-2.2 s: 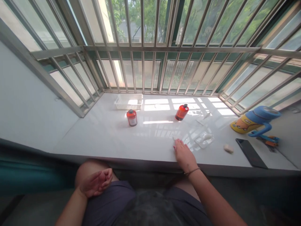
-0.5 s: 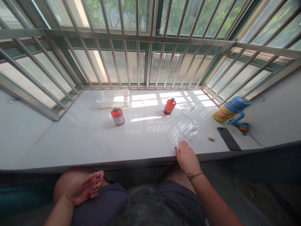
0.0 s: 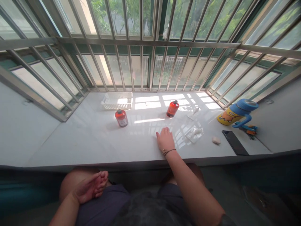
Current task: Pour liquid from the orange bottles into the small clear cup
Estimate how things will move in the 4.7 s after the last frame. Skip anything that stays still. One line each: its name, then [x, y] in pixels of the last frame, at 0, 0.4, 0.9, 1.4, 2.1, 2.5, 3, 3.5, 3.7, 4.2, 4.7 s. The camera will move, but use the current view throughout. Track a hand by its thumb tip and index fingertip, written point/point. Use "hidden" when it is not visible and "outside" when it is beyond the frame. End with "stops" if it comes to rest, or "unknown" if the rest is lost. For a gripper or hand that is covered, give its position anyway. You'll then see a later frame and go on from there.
orange bottle with white label: [121, 118] [121, 118] [121, 118] [121, 118] [121, 118] [121, 118] [121, 118] [121, 118] [121, 118] [142, 138] [144, 142]
black bottle cap: [119, 111] [119, 111] [119, 111] [119, 111] [119, 111] [119, 111] [119, 111] [119, 111] [119, 111] [140, 132] [142, 136]
small clear cup: [194, 134] [194, 134] [194, 134] [194, 134] [194, 134] [194, 134] [194, 134] [189, 133] [172, 137] [175, 141] [173, 139]
left hand: [102, 172]/[105, 179] [102, 172]/[104, 179] [101, 172]/[105, 179] [102, 171]/[104, 178] [105, 172]/[106, 179] [104, 172]/[105, 179] [108, 176]/[108, 183] [113, 129]/[110, 127] [122, 115]/[115, 110] [145, 133]/[146, 131] [145, 138]/[147, 134]
right hand: [157, 133]/[163, 129] [116, 167]/[114, 155] [160, 127]/[164, 123] [107, 165]/[105, 155] [167, 145]/[170, 140] [100, 150]/[103, 141] [151, 138]/[148, 136] [185, 128]/[190, 124] [170, 133]/[171, 128] [171, 136]/[177, 128] [171, 134]/[172, 134]

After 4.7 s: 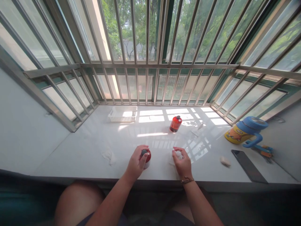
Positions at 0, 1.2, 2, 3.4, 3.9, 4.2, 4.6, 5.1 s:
black bottle cap: [144, 152] [144, 152] [144, 152] [146, 148] [146, 148] [145, 147] [121, 144] [121, 146]
small clear cup: [177, 157] [177, 157] [177, 157] [177, 156] [177, 157] [177, 156] [177, 157] [174, 162]
left hand: [147, 154]/[149, 150] [149, 154]/[145, 152] [149, 154]/[143, 151] [151, 149]/[147, 142] [149, 150]/[146, 146] [149, 149]/[144, 145] [123, 147]/[121, 145] [127, 148]/[124, 148]
right hand: [174, 151]/[175, 151] [174, 151]/[175, 152] [174, 151]/[175, 152] [174, 151]/[175, 152] [174, 151]/[175, 151] [174, 151]/[175, 151] [174, 151]/[175, 151] [171, 158]/[175, 158]

